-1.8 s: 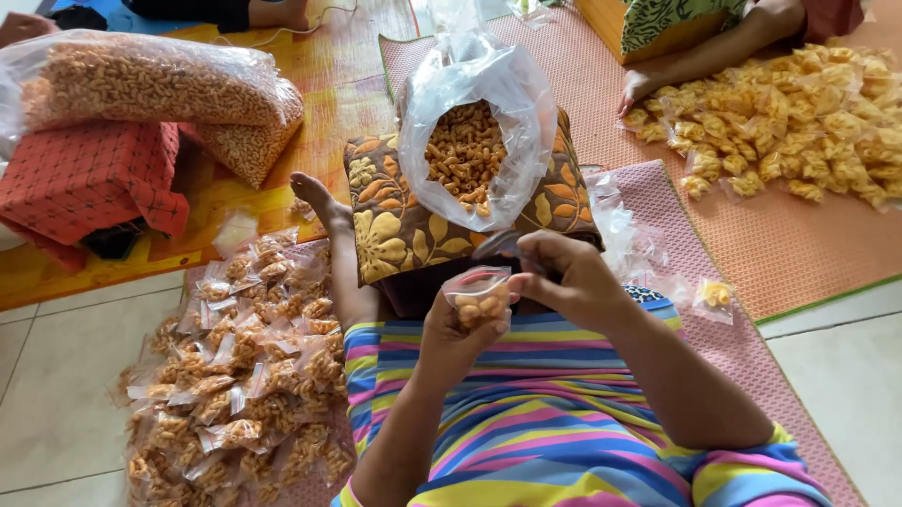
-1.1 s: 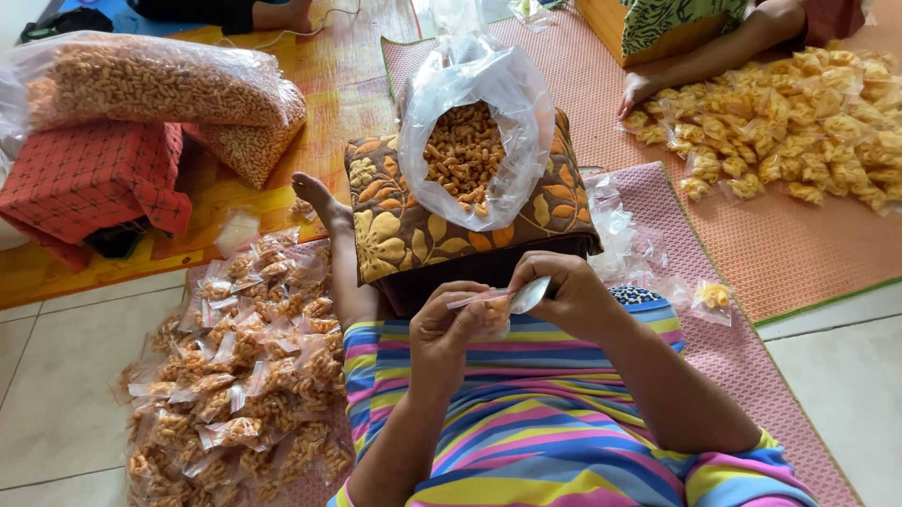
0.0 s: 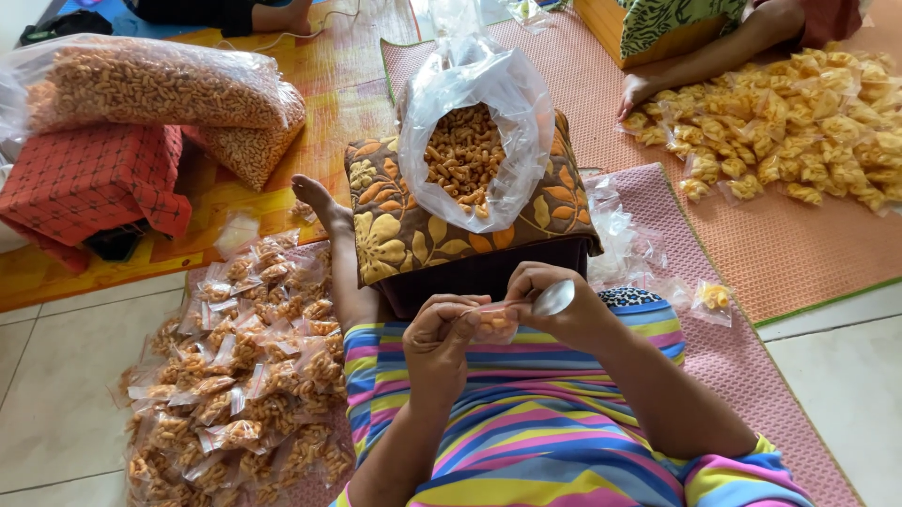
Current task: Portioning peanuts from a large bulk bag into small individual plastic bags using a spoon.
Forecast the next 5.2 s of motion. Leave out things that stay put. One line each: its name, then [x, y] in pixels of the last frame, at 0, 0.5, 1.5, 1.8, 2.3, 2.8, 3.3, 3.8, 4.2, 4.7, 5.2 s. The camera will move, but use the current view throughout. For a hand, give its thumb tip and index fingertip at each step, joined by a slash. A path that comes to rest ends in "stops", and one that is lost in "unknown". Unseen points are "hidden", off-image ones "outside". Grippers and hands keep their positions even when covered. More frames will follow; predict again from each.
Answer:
metal spoon: [551, 299] [547, 314] [532, 356] [517, 344] [660, 185] [649, 198] [639, 209] [631, 218] [720, 211] [638, 271] [535, 346]
small clear zip bag: [493, 323] [501, 333] [508, 333] [495, 346] [285, 341] hidden hidden hidden hidden hidden hidden
small clear zip bag: hidden hidden hidden hidden hidden hidden hidden hidden [644, 237] [564, 289] [507, 349]
left hand: [480, 313]/[475, 322] [498, 324]/[496, 328] [498, 323]/[499, 326] [486, 343]/[490, 341] [295, 355]/[279, 345] [401, 353]/[384, 330] [402, 346]/[397, 327] [403, 349]/[396, 331] [421, 347]/[426, 324] [537, 288]/[540, 292] [504, 325]/[512, 326]
right hand: [506, 312]/[511, 312] [507, 317]/[512, 319] [497, 323]/[504, 329] [509, 339]/[515, 333] [638, 200]/[627, 212] [589, 247]/[598, 260] [592, 255]/[606, 262] [621, 252]/[623, 238] [662, 235]/[666, 211] [572, 295]/[573, 261] [528, 331]/[522, 328]

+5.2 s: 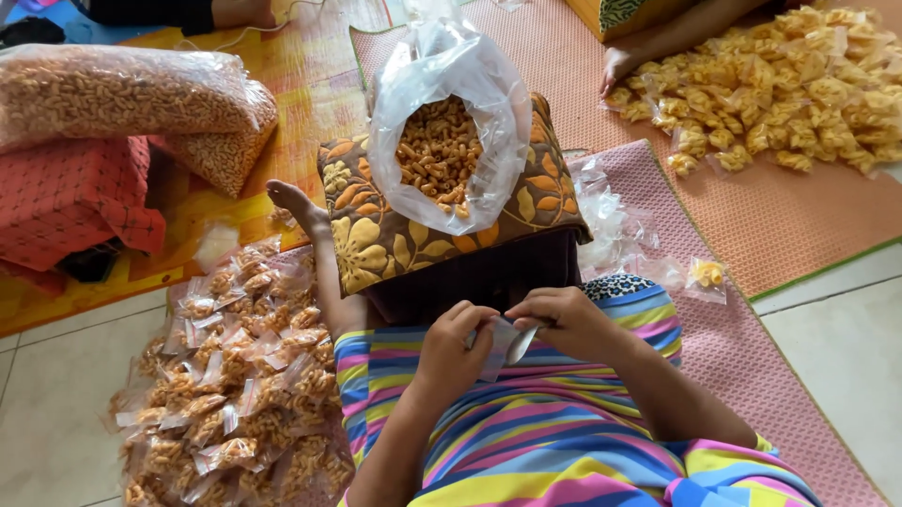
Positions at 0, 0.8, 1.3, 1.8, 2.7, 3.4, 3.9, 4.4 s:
metal spoon: [524, 339] [503, 339] [497, 335] [535, 268] [497, 345] [471, 186] [456, 156] hidden
small clear zip bag: [496, 345] [511, 307] [503, 312] [490, 316] [489, 324] [475, 337] [450, 362] [438, 359]
left hand: [491, 321]/[500, 321] [506, 343]/[499, 328] [492, 341]/[496, 334] [472, 339]/[480, 321] [487, 350]/[485, 326] [471, 349]/[463, 345] [434, 353]/[439, 353] [434, 361]/[432, 354]
right hand: [517, 324]/[510, 322] [510, 345]/[509, 340] [509, 330]/[518, 330] [519, 291]/[510, 282] [500, 351]/[497, 334] [528, 210]/[514, 193] [489, 161]/[494, 158] [459, 142]/[455, 135]

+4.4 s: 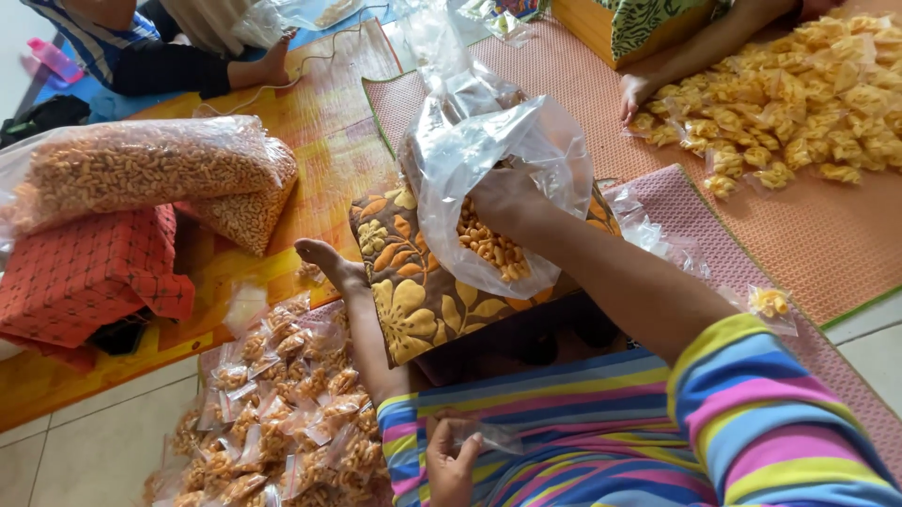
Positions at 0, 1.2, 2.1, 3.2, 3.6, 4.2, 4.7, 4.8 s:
metal spoon: hidden [509, 207] [517, 225] [515, 236] [537, 254] [547, 328] [559, 244] [545, 227]
small clear zip bag: [483, 435] [454, 439] [473, 356] [465, 351] [470, 351] [532, 360] [483, 360] [482, 362]
left hand: [479, 439]/[476, 430] [482, 451]/[436, 411] [503, 363]/[470, 321] [506, 356]/[449, 307] [510, 359]/[443, 302] [559, 371]/[509, 309] [514, 367]/[447, 325] [514, 369]/[444, 327]
right hand: [485, 200]/[478, 191] [541, 218]/[544, 203] [548, 233]/[545, 228] [546, 235]/[536, 233] [585, 243]/[573, 243] [581, 337]/[590, 337] [607, 240]/[607, 242] [582, 221]/[589, 228]

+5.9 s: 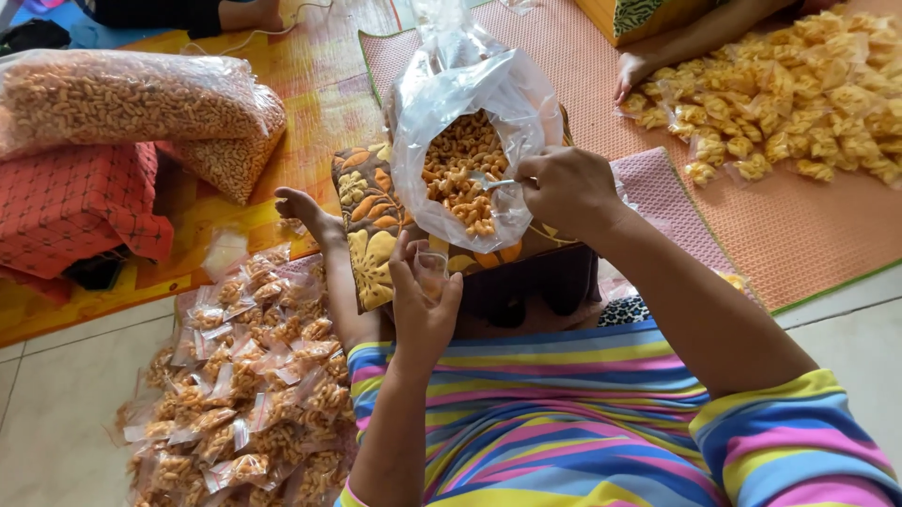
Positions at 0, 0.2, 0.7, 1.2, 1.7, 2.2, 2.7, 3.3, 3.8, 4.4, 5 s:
metal spoon: [496, 183] [501, 188] [503, 253] [485, 277] [464, 307] [469, 326] [492, 362] [534, 341] [548, 329] [596, 268] [489, 302]
small clear zip bag: [430, 270] [434, 267] [465, 287] [468, 296] [494, 324] [490, 322] [498, 338] [541, 326] [554, 317] [578, 272] [522, 293]
left hand: [461, 278]/[405, 233] [463, 277]/[407, 229] [487, 297]/[439, 239] [487, 308]/[419, 257] [492, 340]/[457, 255] [501, 365]/[494, 347] [490, 332]/[500, 324] [561, 339]/[568, 331] [554, 346]/[552, 330] [454, 207]/[457, 175] [556, 337]/[559, 321]
right hand: [524, 182]/[522, 182] [535, 188]/[533, 185] [535, 236]/[542, 232] [520, 262]/[520, 265] [509, 306]/[513, 305] [508, 309]/[505, 302] [530, 337]/[522, 331] [568, 325]/[561, 322] [577, 318]/[575, 314] [612, 266]/[611, 253] [546, 271]/[547, 261]

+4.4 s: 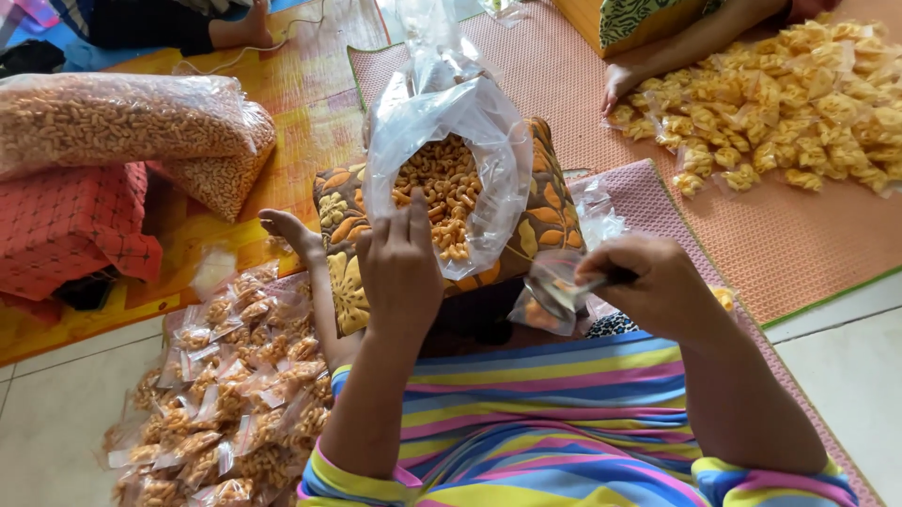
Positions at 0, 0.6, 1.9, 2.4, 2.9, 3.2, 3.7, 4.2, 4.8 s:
metal spoon: [567, 292] [453, 331] [444, 204] [461, 202] [462, 211] [476, 202] [491, 216] [481, 273] [462, 288]
small clear zip bag: [548, 296] [487, 321] [406, 351] [415, 300] [408, 295] [410, 293] [417, 297] [446, 305] [468, 314]
left hand: [424, 229]/[425, 197] [523, 365]/[526, 349] [433, 361]/[417, 312] [452, 320]/[404, 269] [454, 303]/[394, 268] [455, 300]/[399, 267] [457, 303]/[404, 265] [482, 324]/[433, 275] [478, 334]/[458, 283]
right hand: [583, 289]/[581, 277] [510, 299]/[511, 289] [457, 209]/[463, 198] [498, 200]/[498, 203] [488, 210]/[493, 210] [508, 201]/[508, 201] [525, 209]/[522, 207] [512, 243]/[520, 250] [495, 262]/[509, 271]

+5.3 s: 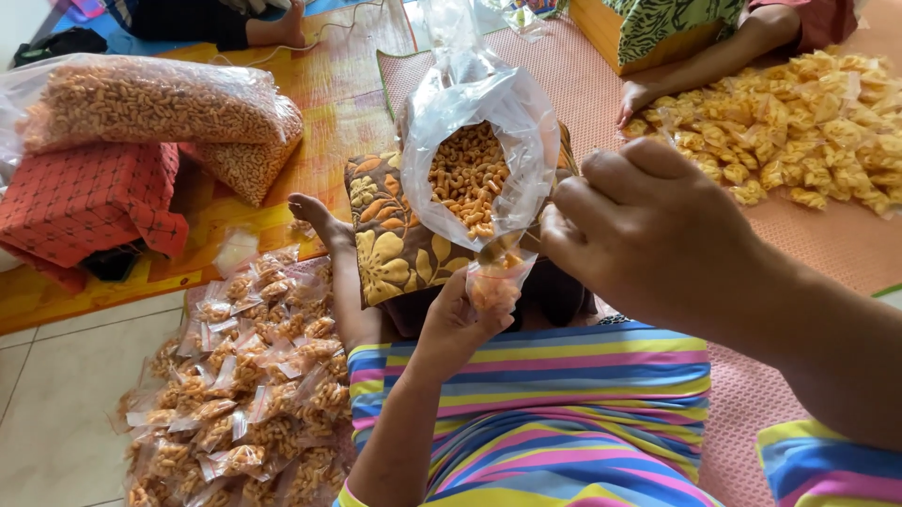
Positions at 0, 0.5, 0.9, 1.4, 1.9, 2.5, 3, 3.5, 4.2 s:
metal spoon: [507, 242] [514, 247] [501, 249] [504, 253] [532, 258] [541, 305] [550, 318] [555, 337] [560, 356]
small clear zip bag: [495, 287] [491, 288] [490, 290] [481, 293] [478, 304] [481, 318] [487, 332] [493, 336] [508, 355]
left hand: [505, 319]/[497, 281] [503, 321]/[496, 282] [502, 322]/[497, 287] [491, 320]/[490, 285] [486, 319]/[482, 295] [474, 325]/[474, 318] [473, 335]/[468, 329] [478, 339]/[478, 338] [505, 342]/[503, 341]
right hand: [559, 218]/[564, 225] [570, 224]/[577, 229] [559, 230]/[560, 229] [561, 218]/[565, 224] [515, 294]/[510, 272] [509, 304]/[516, 312] [515, 328]/[522, 321] [517, 345]/[521, 329] [512, 346]/[517, 339]

